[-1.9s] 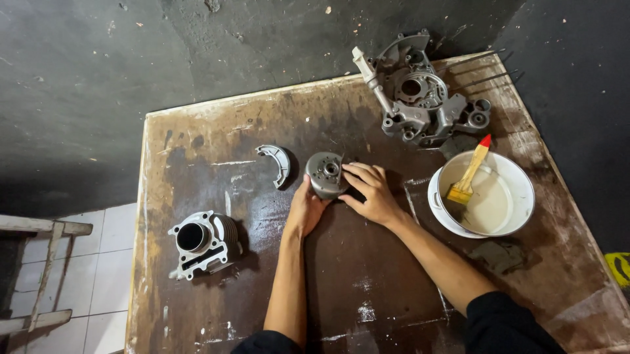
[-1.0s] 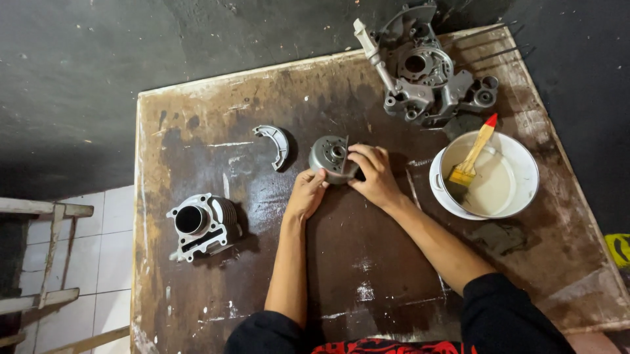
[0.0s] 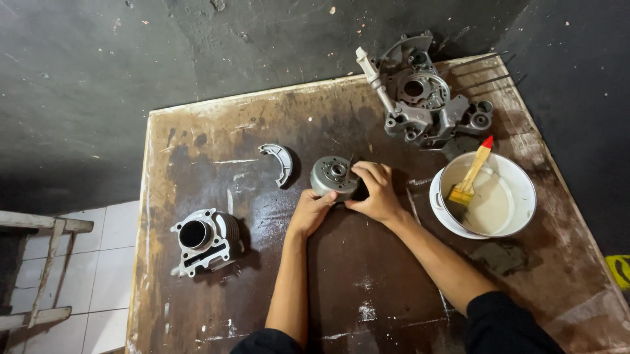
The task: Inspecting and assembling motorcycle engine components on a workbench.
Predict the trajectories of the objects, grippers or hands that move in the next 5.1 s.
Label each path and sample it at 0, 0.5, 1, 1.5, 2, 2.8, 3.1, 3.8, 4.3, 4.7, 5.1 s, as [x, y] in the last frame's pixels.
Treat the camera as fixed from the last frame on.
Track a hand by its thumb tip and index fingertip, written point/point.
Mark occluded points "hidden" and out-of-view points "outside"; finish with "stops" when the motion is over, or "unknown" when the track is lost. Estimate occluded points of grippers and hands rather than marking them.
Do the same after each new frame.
small dark sandpaper piece: [350, 170] [348, 175] [348, 179] [348, 169] [344, 177] [347, 174] [345, 176] [343, 181] [346, 180] [345, 183] [350, 170]
left hand: [334, 194]/[337, 195] [334, 193]/[339, 192] [335, 193]/[338, 193] [336, 191]/[338, 188] [325, 185]/[336, 186] [322, 181]/[333, 185] [321, 180]/[334, 181] [322, 179]/[333, 180] [324, 184]/[335, 181] [331, 189]/[336, 179] [329, 185]/[336, 176]
right hand: [348, 200]/[353, 171] [342, 208]/[350, 176] [345, 204]/[347, 183] [347, 194]/[350, 170] [342, 205]/[343, 180] [345, 205]/[347, 178] [344, 206]/[346, 178] [343, 208]/[344, 183] [346, 201]/[348, 181] [346, 199]/[345, 183] [346, 198]/[350, 169]

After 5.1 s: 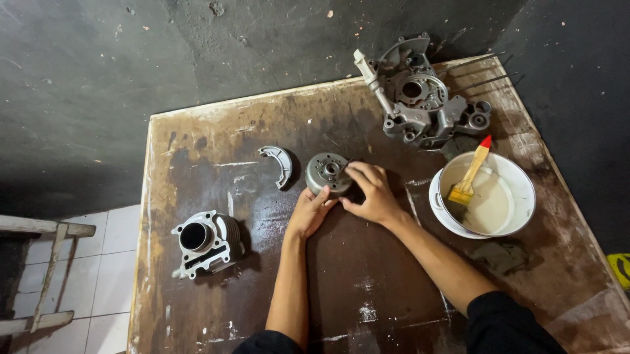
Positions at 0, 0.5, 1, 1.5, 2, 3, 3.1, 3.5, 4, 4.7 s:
left hand: [327, 187]/[334, 178] [306, 177]/[328, 170] stops
right hand: [344, 200]/[347, 170] [340, 206]/[342, 182] [345, 202]/[346, 178] [343, 199]/[350, 170] [342, 206]/[343, 181] [342, 208]/[341, 181] [341, 203]/[346, 170] [342, 205]/[342, 180] [341, 202]/[348, 174] [344, 203]/[350, 172]

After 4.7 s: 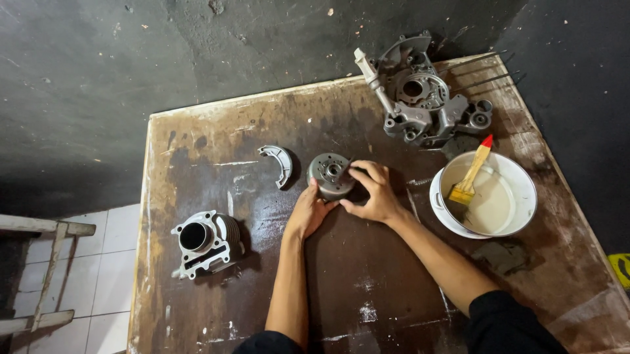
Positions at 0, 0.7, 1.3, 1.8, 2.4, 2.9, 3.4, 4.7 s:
small dark sandpaper piece: [348, 170] [342, 183] [343, 179] [347, 172] [347, 169] [350, 170] [340, 182] [346, 171]
right hand: [344, 203]/[350, 172] [342, 205]/[344, 184] [342, 207]/[345, 180] [344, 199]/[351, 171] [343, 201]/[350, 171] [342, 200]/[351, 168] [342, 208]/[344, 184] [342, 200]/[349, 173]

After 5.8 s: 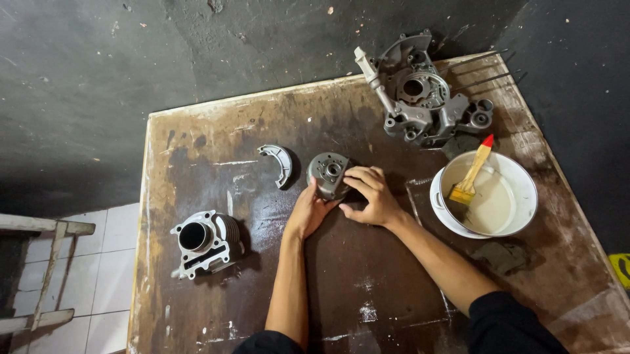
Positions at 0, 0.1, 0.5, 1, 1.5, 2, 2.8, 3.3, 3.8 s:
small dark sandpaper piece: [343, 180] [348, 170] [347, 170] [348, 169] [342, 178] [347, 170] [346, 172] [347, 171] [350, 167]
left hand: [311, 176]/[334, 175] [312, 177]/[333, 174] [312, 176]/[333, 174] [313, 177]/[333, 175] [314, 179]/[331, 174] [313, 177]/[333, 175] [317, 181]/[335, 177] [326, 185]/[328, 172] [320, 183]/[328, 180]
right hand: [343, 206]/[346, 181] [343, 200]/[351, 169] [345, 200]/[350, 172] [343, 200]/[350, 171] [343, 208]/[345, 179] [342, 200]/[350, 169] [344, 201]/[349, 174] [344, 200]/[350, 175] [348, 198]/[351, 169]

